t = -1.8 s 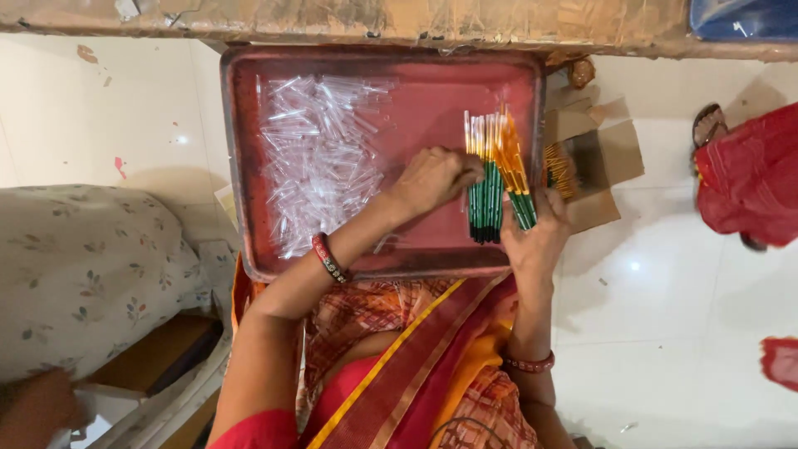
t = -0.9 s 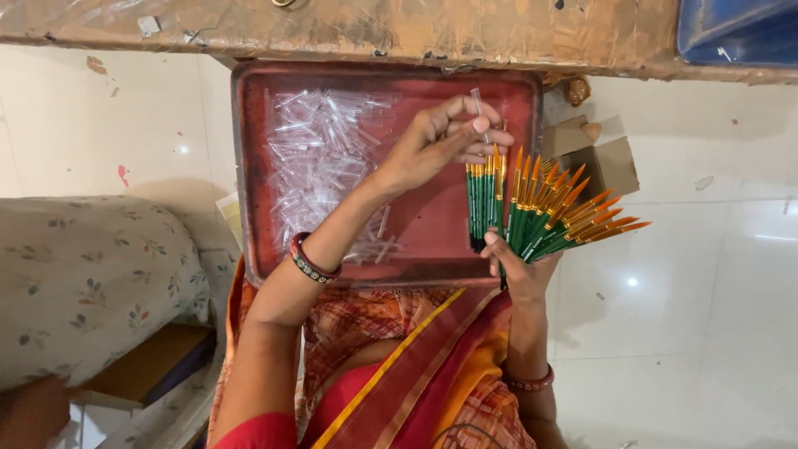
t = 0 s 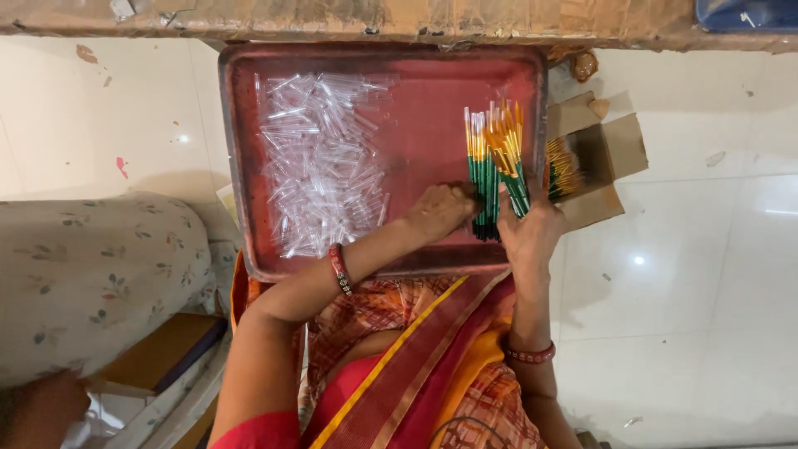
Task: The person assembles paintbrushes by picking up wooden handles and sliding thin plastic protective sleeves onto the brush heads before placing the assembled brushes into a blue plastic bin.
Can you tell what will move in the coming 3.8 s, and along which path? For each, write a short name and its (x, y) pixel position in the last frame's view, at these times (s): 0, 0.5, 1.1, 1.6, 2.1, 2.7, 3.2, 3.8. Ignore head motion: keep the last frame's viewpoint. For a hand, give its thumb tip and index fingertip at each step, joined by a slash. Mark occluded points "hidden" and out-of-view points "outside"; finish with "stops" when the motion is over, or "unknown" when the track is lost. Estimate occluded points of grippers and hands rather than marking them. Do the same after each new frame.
bunch of green-handled paintbrushes: (512, 175) (540, 204) (486, 190) (516, 181) (532, 184) (539, 208) (537, 188) (534, 201)
clear plastic sleeve: hidden (463, 109) (464, 135) (465, 153) hidden hidden hidden hidden
green-handled paintbrush: hidden (483, 196) (463, 197) (447, 198) (447, 198) hidden hidden hidden
left hand: (460, 210)/(461, 210) (456, 129)/(476, 119) (444, 131)/(446, 126) (397, 140)/(396, 135) (451, 157)/(447, 143) (461, 132)/(473, 129) (451, 153)/(454, 142) (470, 155)/(473, 159)
right hand: (504, 187)/(519, 175) (488, 212)/(484, 207) (472, 198)/(481, 193) (486, 185)/(497, 174) (485, 192)/(488, 183) (480, 215)/(485, 203) (493, 194)/(489, 188) (476, 209)/(483, 200)

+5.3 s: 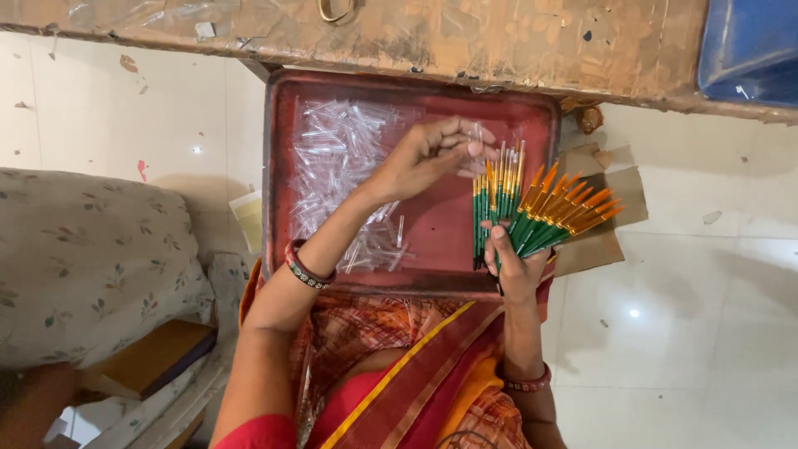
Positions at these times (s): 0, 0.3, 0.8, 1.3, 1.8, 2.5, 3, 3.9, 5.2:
bunch of green-handled paintbrushes: (546, 222) (550, 230) (526, 197) (541, 228) (503, 212) (521, 205) (530, 225) (535, 210) (543, 196)
clear plastic sleeve: (479, 142) (480, 134) (475, 161) hidden hidden hidden hidden hidden hidden
green-handled paintbrush: (495, 224) (496, 229) (469, 215) hidden hidden hidden hidden hidden hidden
left hand: (474, 149)/(490, 138) (475, 139)/(493, 129) (466, 173)/(469, 148) (474, 144)/(498, 142) (449, 170)/(431, 164) (454, 175)/(456, 166) (462, 132)/(478, 127) (477, 176)/(481, 168) (391, 194)/(384, 193)
right hand: (499, 227)/(497, 222) (500, 232)/(498, 230) (504, 208)/(512, 203) (491, 239)/(492, 233) (492, 216)/(500, 219) (491, 221)/(483, 216) (495, 237)/(491, 234) (505, 223)/(500, 214) (520, 204)/(531, 199)

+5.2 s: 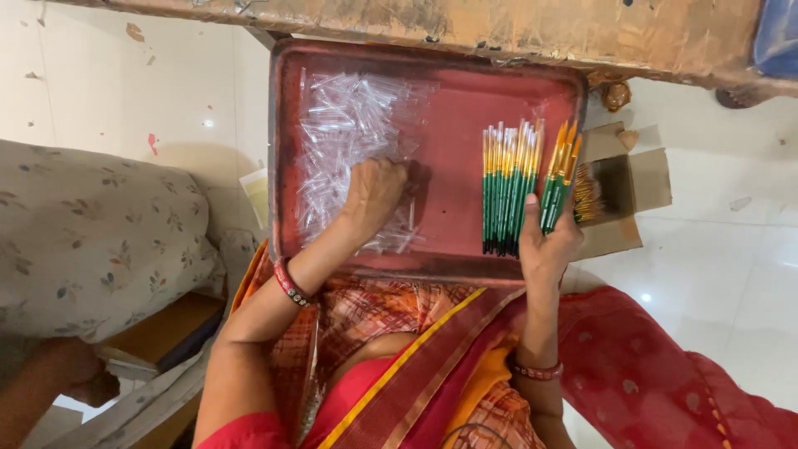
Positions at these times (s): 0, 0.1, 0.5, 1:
bunch of green-handled paintbrushes: (556, 187) (558, 188) (543, 194) (541, 208)
left hand: (396, 181)/(389, 181) (397, 184)/(397, 186) (415, 156)/(425, 149) (473, 117)/(492, 109)
right hand: (531, 195)/(543, 190) (530, 195)/(540, 189) (511, 204)/(502, 196) (506, 220)/(498, 220)

